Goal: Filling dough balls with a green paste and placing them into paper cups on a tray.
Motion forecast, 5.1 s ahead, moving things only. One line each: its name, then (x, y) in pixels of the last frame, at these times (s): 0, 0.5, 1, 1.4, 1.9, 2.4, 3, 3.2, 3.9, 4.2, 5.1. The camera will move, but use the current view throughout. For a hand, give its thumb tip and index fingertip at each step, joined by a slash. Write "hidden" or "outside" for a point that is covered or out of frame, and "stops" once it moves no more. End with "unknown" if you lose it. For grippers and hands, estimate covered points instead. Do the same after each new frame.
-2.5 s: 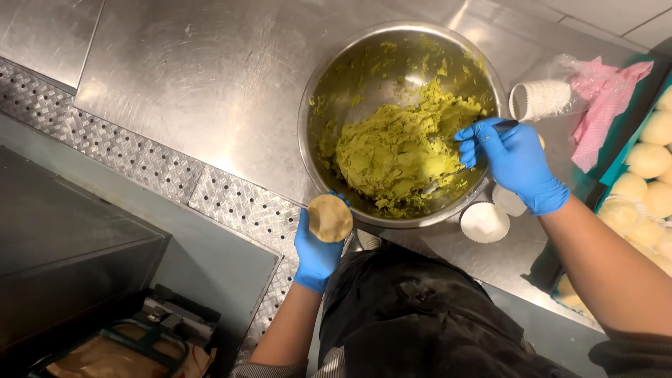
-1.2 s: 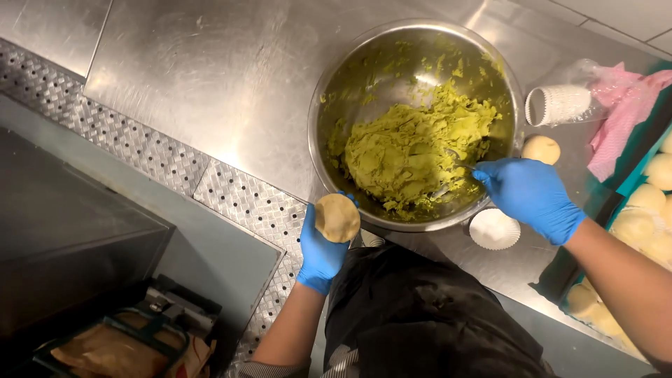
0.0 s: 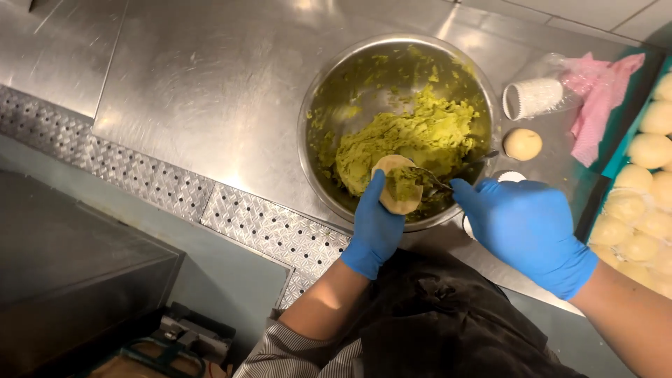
dough round with green filling: (398, 184) (390, 186) (408, 203) (538, 248) (622, 264) outside outside (668, 299) (664, 310) (663, 279) outside
metal spoon: (430, 181) (460, 156) (452, 165) (492, 173) stops
left hand: (385, 172)/(406, 166) (392, 182)/(394, 167) (399, 201)/(416, 172) (551, 251)/(576, 224) (614, 257)/(625, 240) outside outside outside outside outside outside
right hand: (480, 199)/(465, 177) (503, 182)/(488, 155) (484, 196)/(483, 173) (562, 264)/(580, 251) (671, 271)/outside outside outside outside (669, 320)/outside outside outside

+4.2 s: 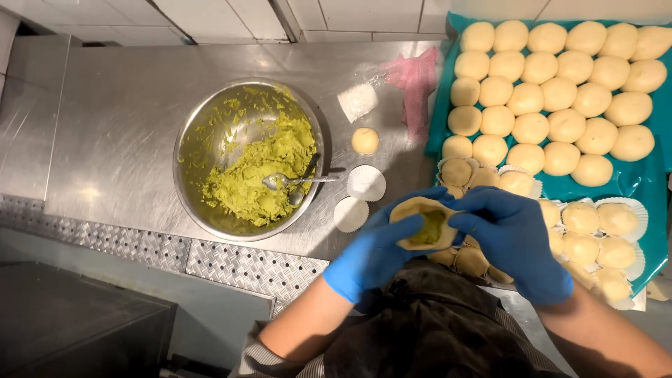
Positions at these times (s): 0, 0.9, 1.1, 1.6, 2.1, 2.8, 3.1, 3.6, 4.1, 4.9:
dough round with green filling: (423, 225) (425, 227) (433, 243) (423, 224) (428, 217) (427, 247) (426, 246) (430, 246) (424, 260) (413, 228)
left hand: (414, 223)/(438, 197) (427, 223)/(445, 201) (433, 239)/(450, 222) (425, 225)/(438, 198) (420, 227)/(437, 194) (409, 233)/(442, 219) (411, 229)/(442, 210) (386, 216)/(442, 187) (391, 174)/(465, 200) (377, 181)/(435, 169)
right hand: (459, 223)/(455, 214) (447, 248)/(455, 235) (446, 248)/(444, 213) (448, 245)/(442, 234) (449, 230)/(456, 219) (440, 273)/(443, 252) (437, 266)/(441, 250) (444, 257)/(451, 245) (436, 267)/(436, 255) (443, 245)/(439, 224)

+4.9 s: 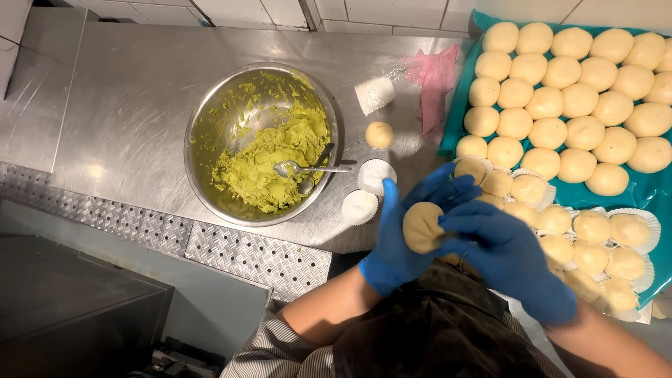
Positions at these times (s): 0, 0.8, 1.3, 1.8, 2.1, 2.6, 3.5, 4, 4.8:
dough round with green filling: (424, 227) (448, 231) (454, 236) (518, 239) hidden hidden (454, 207) (450, 199) (527, 201)
white paper cup: (376, 176) (376, 176) (376, 176) (399, 181) (432, 200) (438, 195) (440, 204) (447, 198) (538, 204)
white paper cup: hidden hidden hidden (397, 182) (418, 203) (392, 196) (370, 184) stops
left hand: (390, 178)/(450, 169) (433, 189)/(472, 205) (427, 184)/(475, 198) (389, 173)/(384, 173) (422, 186)/(408, 191) (389, 190)/(387, 178) (431, 193)/(446, 178) (429, 186)/(441, 175) (445, 207)/(443, 179)
right hand: (454, 245)/(451, 224) (463, 252)/(458, 230) (481, 247)/(473, 230) (519, 204)/(494, 201) (438, 195)/(450, 208) (460, 200)/(461, 216) (451, 206)/(447, 177) (463, 193)/(464, 174) (549, 189)/(543, 183)

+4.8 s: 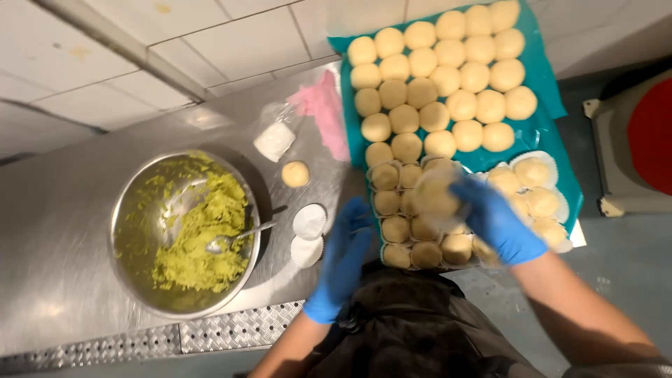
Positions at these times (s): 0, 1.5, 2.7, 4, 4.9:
dough round with green filling: (438, 195) (465, 182) (414, 191) stops
plain dough ball: (295, 174) (305, 183) (343, 240) (343, 263) (339, 261)
white paper cup: (439, 200) (466, 185) (408, 192) stops
left hand: (369, 232)/(360, 205) (316, 199)/(296, 184) (328, 242)/(328, 228) (332, 273)/(329, 252) (335, 267)/(334, 250)
right hand: (446, 180)/(445, 173) (468, 183)/(471, 173) (373, 224)/(368, 215) (372, 257)/(360, 227) (356, 273)/(347, 228)

